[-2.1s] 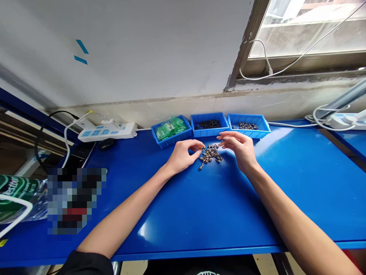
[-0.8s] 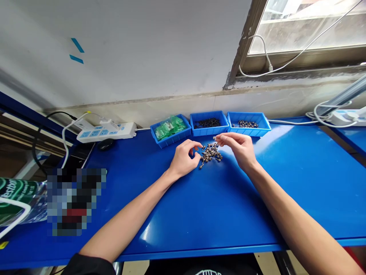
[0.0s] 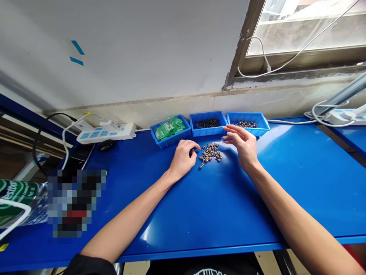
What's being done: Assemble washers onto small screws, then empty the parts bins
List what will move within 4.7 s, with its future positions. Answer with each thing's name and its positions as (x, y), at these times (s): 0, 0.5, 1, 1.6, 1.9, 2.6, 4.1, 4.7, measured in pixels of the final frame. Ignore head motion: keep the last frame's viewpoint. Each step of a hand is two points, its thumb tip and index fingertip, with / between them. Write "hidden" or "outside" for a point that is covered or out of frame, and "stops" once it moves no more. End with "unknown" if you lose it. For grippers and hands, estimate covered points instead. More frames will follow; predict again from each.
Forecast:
small metal screw with washer: hidden hidden hidden (201, 159) (201, 159) (206, 148) (203, 150) hidden
left hand: (191, 151)/(201, 151) (193, 148)/(197, 147) (196, 135)/(193, 142) (201, 173)/(195, 171) (195, 165)/(199, 170) (210, 151)/(201, 148) (205, 152)/(202, 150) (198, 159)/(200, 161)
right hand: (226, 132)/(224, 126) (226, 133)/(222, 132) (217, 137)/(215, 137) (206, 153)/(206, 157) (209, 149)/(209, 153) (206, 152)/(205, 145) (206, 153)/(204, 150) (231, 128)/(234, 119)

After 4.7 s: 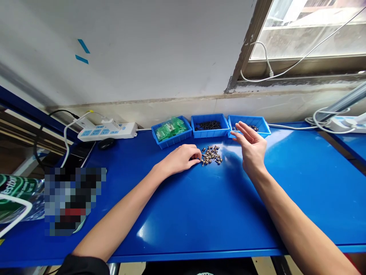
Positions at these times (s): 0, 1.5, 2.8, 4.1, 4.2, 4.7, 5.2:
left hand: (199, 161)/(200, 163) (197, 154)/(201, 156) (204, 150)/(209, 149) (204, 153)/(207, 147) (205, 156)/(209, 152) (203, 155)/(209, 154) (201, 152)/(208, 151)
right hand: (232, 131)/(236, 122) (211, 146)/(210, 145) (217, 140)/(216, 139) (225, 134)/(221, 136) (233, 131)/(230, 127) (218, 149)/(215, 147) (223, 145)/(223, 142)

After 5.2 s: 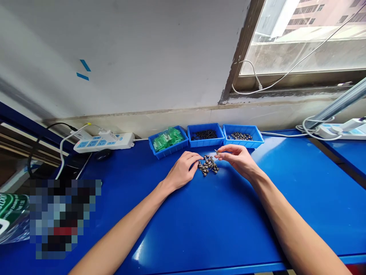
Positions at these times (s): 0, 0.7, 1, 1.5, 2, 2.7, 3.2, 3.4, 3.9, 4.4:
small metal screw with washer: hidden hidden hidden (204, 156) (209, 149) hidden hidden hidden hidden hidden
small metal screw with washer: hidden hidden hidden hidden hidden hidden (202, 155) (208, 155) (213, 151) hidden
left hand: (198, 162)/(204, 160) (191, 163)/(206, 156) (192, 160)/(208, 154) (200, 156)/(204, 159) (208, 150)/(208, 149) (202, 159)/(208, 161) (199, 157)/(203, 157) (206, 156)/(205, 154) (202, 161)/(206, 162) (195, 161)/(198, 164)
right hand: (218, 155)/(218, 152) (241, 138)/(241, 131) (223, 145)/(222, 144) (223, 146)/(221, 145) (213, 152)/(212, 148) (231, 140)/(233, 131) (219, 147)/(218, 143) (210, 156)/(209, 151) (214, 152)/(215, 150) (224, 145)/(222, 140)

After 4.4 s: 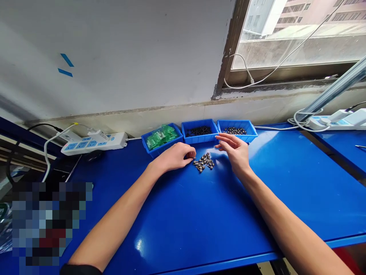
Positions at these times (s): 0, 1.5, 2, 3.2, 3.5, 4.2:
small metal screw with washer: hidden (195, 161) (201, 151) hidden hidden hidden
small metal screw with washer: hidden hidden hidden (197, 158) (201, 150) (204, 154)
left hand: (190, 158)/(194, 161) (191, 161)/(193, 163) (200, 153)/(195, 148) (196, 159)/(194, 162) (200, 152)/(195, 149) (199, 158)/(197, 157)
right hand: (218, 140)/(216, 135) (225, 136)/(222, 131) (201, 155)/(200, 150) (220, 143)/(217, 138) (206, 152)/(204, 148) (203, 157)/(203, 153)

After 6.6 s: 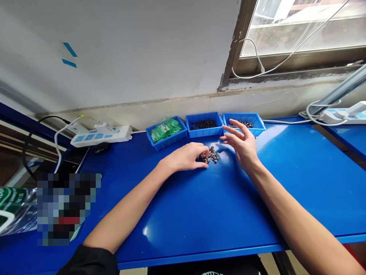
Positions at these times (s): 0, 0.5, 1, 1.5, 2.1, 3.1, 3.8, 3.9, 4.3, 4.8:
small metal screw with washer: hidden (205, 158) (205, 142) (205, 147) hidden hidden hidden hidden hidden hidden
small metal screw with washer: hidden hidden hidden hidden hidden hidden hidden hidden (203, 152) (209, 145)
left hand: (208, 166)/(205, 160) (202, 158)/(202, 160) (205, 145)/(208, 141) (205, 149)/(205, 142) (204, 161)/(202, 162) (208, 148)/(207, 149) (204, 157)/(206, 157) (203, 155)/(204, 157) (199, 152)/(207, 151) (208, 148)/(207, 135)
right hand: (223, 133)/(228, 120) (223, 133)/(227, 124) (211, 143)/(211, 138) (207, 151)/(204, 147) (231, 129)/(230, 121) (211, 145)/(210, 146) (229, 131)/(226, 126) (230, 131)/(229, 122) (223, 134)/(220, 129) (210, 145)/(208, 145)

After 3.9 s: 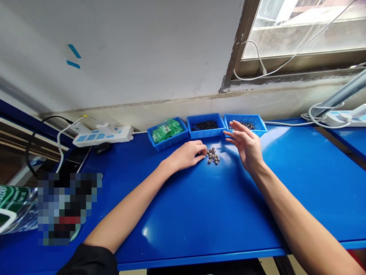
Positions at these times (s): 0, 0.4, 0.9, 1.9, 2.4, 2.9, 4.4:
small metal screw with washer: hidden (204, 153) (210, 147) hidden hidden hidden hidden
small metal screw with washer: hidden hidden hidden hidden (211, 154) (212, 145) hidden
left hand: (204, 156)/(205, 158) (200, 154)/(208, 152) (209, 149)/(208, 136) (208, 159)/(211, 161) (208, 157)/(209, 159) (210, 147)/(205, 142) (209, 148)/(206, 147)
right hand: (232, 132)/(231, 123) (224, 136)/(221, 131) (211, 147)/(209, 147) (235, 132)/(232, 124) (231, 132)/(229, 126) (212, 147)/(211, 143) (214, 142)/(214, 138)

